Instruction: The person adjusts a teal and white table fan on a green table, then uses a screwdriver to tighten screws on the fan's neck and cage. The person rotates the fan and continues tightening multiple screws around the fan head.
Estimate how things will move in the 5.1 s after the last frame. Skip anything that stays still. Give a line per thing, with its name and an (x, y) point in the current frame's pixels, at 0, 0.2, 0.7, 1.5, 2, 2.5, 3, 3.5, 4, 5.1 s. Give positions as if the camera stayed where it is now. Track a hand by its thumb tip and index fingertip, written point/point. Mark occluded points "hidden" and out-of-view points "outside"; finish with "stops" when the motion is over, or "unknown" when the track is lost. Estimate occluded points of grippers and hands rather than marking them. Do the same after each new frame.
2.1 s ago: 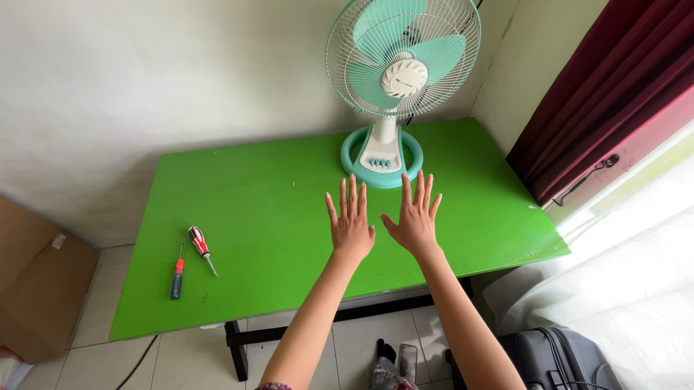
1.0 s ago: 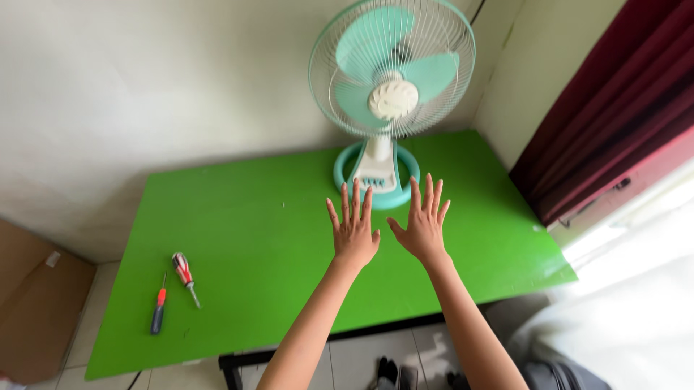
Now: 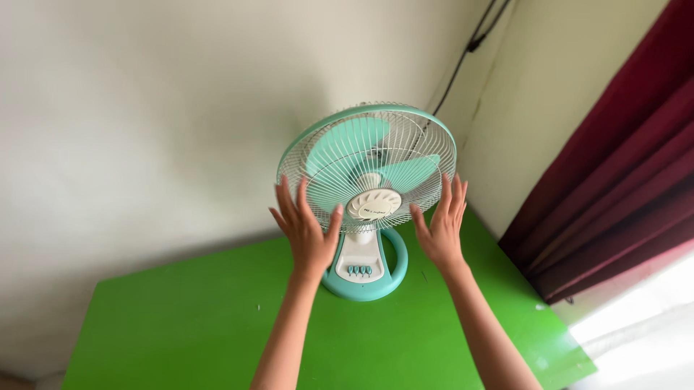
teal and white table fan: (367, 200) (367, 200) (370, 204) (368, 210) (374, 219) (371, 221) (363, 214) (360, 214) (353, 241) (329, 234)
left hand: (341, 207)/(302, 179) (319, 188)/(279, 159) (313, 193)/(278, 167) (300, 189)/(271, 175) (275, 187)/(268, 171) (293, 204)/(262, 191) (276, 224)/(261, 211) (263, 209)/(263, 207) (263, 204)/(275, 193) (399, 278)/(305, 225)
right hand: (410, 207)/(447, 175) (421, 185)/(456, 157) (441, 164)/(466, 147) (424, 192)/(453, 162) (440, 228)/(471, 203) (453, 243)/(468, 213) (448, 230)/(451, 189) (428, 245)/(446, 209) (374, 312)/(430, 274) (393, 308)/(406, 281)

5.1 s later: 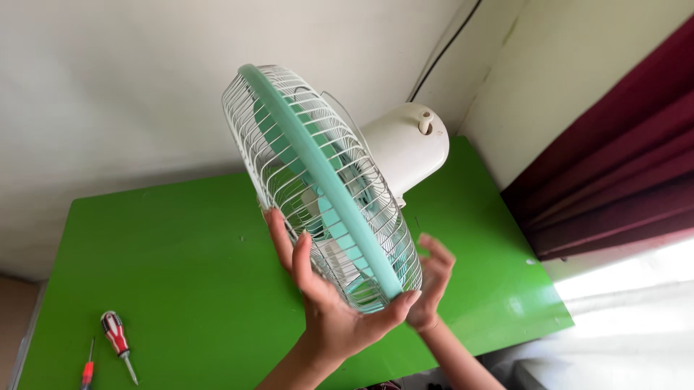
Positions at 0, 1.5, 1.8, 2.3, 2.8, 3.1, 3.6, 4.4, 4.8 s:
teal and white table fan: (338, 195) (297, 202) (282, 211) (291, 218) (273, 226) (308, 189) (324, 171) (305, 171) (305, 213)
left hand: (413, 299)/(297, 235) (158, 234)/(145, 188) (132, 248)/(131, 204) (170, 296)/(127, 285) (420, 249)/(368, 216) (404, 273)/(359, 221) (362, 259)/(311, 195) (320, 259)/(247, 225) (284, 297)/(222, 275)
right hand: (403, 284)/(422, 253) (371, 259)/(423, 182) (357, 286)/(414, 205) (389, 274)/(378, 231) (387, 243)/(348, 241) (353, 281)/(343, 259) (315, 274)/(315, 254) (344, 248)/(343, 216) (356, 266)/(346, 234)

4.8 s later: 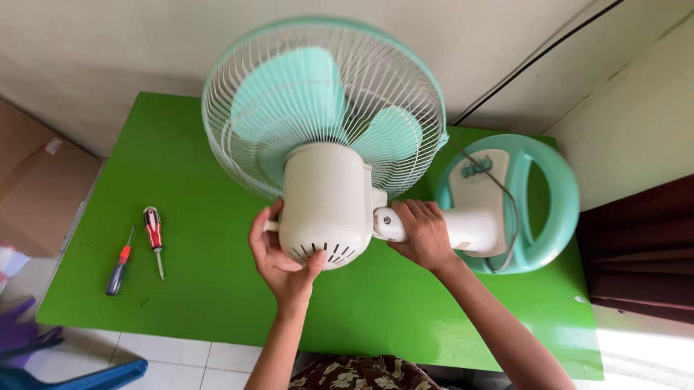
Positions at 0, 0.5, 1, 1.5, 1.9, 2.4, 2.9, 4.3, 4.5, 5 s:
teal and white table fan: (363, 173) (364, 198) (356, 201) (355, 216) (352, 217) (346, 209) (337, 200) (331, 200) stops
left hand: (322, 252)/(268, 209) (312, 264)/(286, 236) (293, 283)/(271, 233) (292, 260)/(282, 246) (292, 261)/(284, 242) (298, 257)/(264, 216) (320, 262)/(280, 236) (254, 325)/(232, 279) (229, 357)/(210, 317) outside
right hand: (392, 242)/(393, 207) (393, 252)/(395, 223) (385, 258)/(378, 230) (374, 255)/(367, 235) (374, 256)/(361, 230) (381, 242)/(370, 230) (372, 217)/(365, 211) (294, 324)/(326, 294) (275, 355)/(301, 325) outside/(233, 383)

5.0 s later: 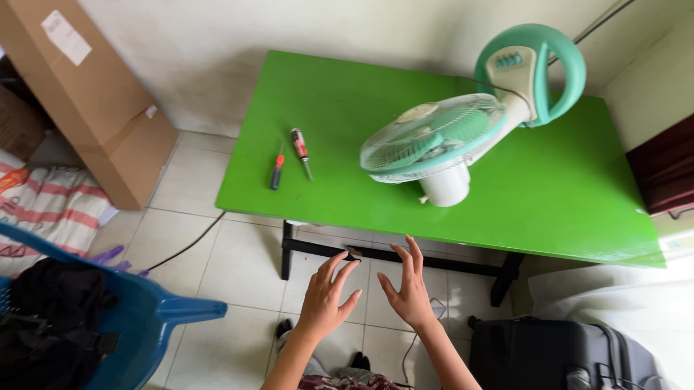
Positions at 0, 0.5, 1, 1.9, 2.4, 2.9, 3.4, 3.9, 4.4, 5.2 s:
teal and white table fan: (461, 128) (461, 128) (461, 128) (461, 128) (461, 128) (461, 128) (461, 128) (461, 128) (447, 115) (457, 144)
screwdriver with dark blue and orange handle: (279, 166) (279, 166) (279, 166) (283, 168) (281, 148) (316, 165) (410, 188) (491, 151) (502, 128) (503, 135)
left hand: (359, 291)/(354, 261) (260, 256)/(257, 231) (268, 219)/(269, 200) (287, 186)/(292, 186) (289, 169)/(296, 171) (323, 186)/(334, 188) (396, 181)/(406, 172) (463, 121)/(469, 112) (459, 146)/(459, 104) (428, 147)/(396, 138)
right hand: (379, 275)/(394, 245) (302, 240)/(307, 225) (296, 203)/(302, 196) (285, 192)/(295, 189) (283, 175)/(294, 173) (318, 193)/(327, 188) (404, 209)/(407, 211) (482, 176)/(486, 178) (492, 150)/(494, 149) (484, 150)/(484, 148)

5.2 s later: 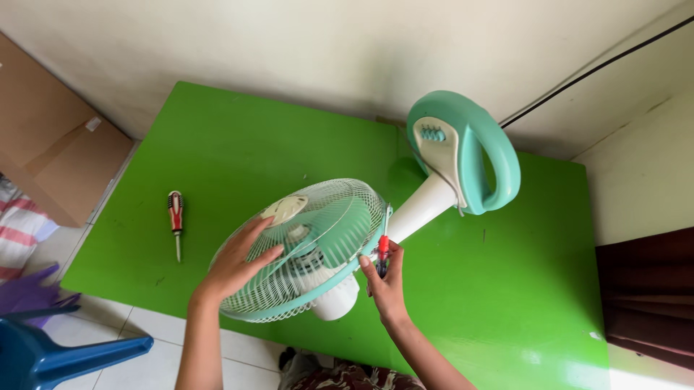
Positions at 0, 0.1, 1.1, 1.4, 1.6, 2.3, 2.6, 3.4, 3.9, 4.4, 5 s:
teal and white table fan: (352, 233) (353, 232) (357, 243) (341, 250) (349, 256) (341, 239) (342, 237) (338, 229) stops
screwdriver with dark blue and orange handle: (383, 248) (386, 249) (411, 257) (408, 259) (408, 260) (387, 235) (386, 226) (389, 230) (388, 221) stops
left hand: (279, 252)/(268, 220) (283, 252)/(271, 220) (296, 263)/(284, 224) (328, 247)/(328, 210) (356, 236)/(363, 210) (364, 222)/(377, 208) (368, 222)/(379, 203) (363, 214)/(379, 198) (360, 210)/(378, 198) stops
right hand: (363, 258)/(381, 245) (364, 259)/(383, 245) (403, 272)/(411, 253) (409, 276)/(414, 256) (411, 278)/(415, 254) (392, 257)/(398, 234) (388, 248)/(391, 227) (379, 244)/(397, 244) (383, 239)/(398, 224) (387, 236)/(400, 220) (383, 235)/(398, 230)

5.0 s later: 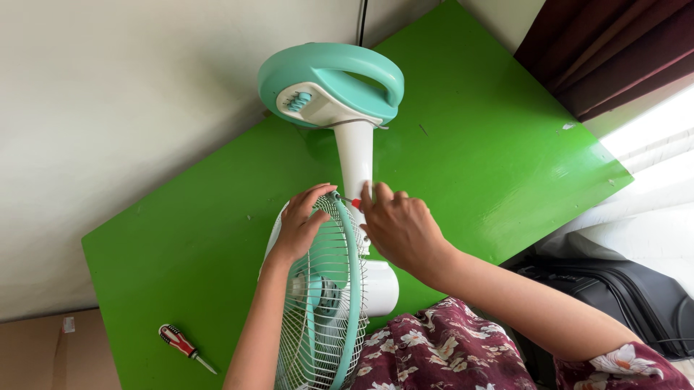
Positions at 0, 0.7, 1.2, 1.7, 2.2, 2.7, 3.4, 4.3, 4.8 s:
teal and white table fan: (331, 245) (330, 253) (327, 255) (327, 259) (327, 261) (353, 258) (337, 215) (336, 227) (338, 230)
screwdriver with dark blue and orange handle: (360, 205) (364, 214) (364, 215) (356, 221) (350, 229) (383, 234) (356, 197) (359, 213) (370, 214)
left hand: (326, 214)/(332, 189) (331, 213)/(334, 189) (335, 213)/(338, 189) (337, 213)/(339, 190) (330, 221)/(332, 196) (411, 266)/(373, 232) (365, 208)/(367, 241) (372, 220)/(376, 255) (386, 229)/(365, 220)
right hand: (369, 216)/(376, 199) (367, 225)/(388, 228) (361, 235)/(376, 222) (369, 236)/(364, 221) (369, 247)/(355, 238) (399, 243)/(381, 232) (359, 194)/(325, 162) (355, 205)/(322, 175) (358, 202)/(331, 176)

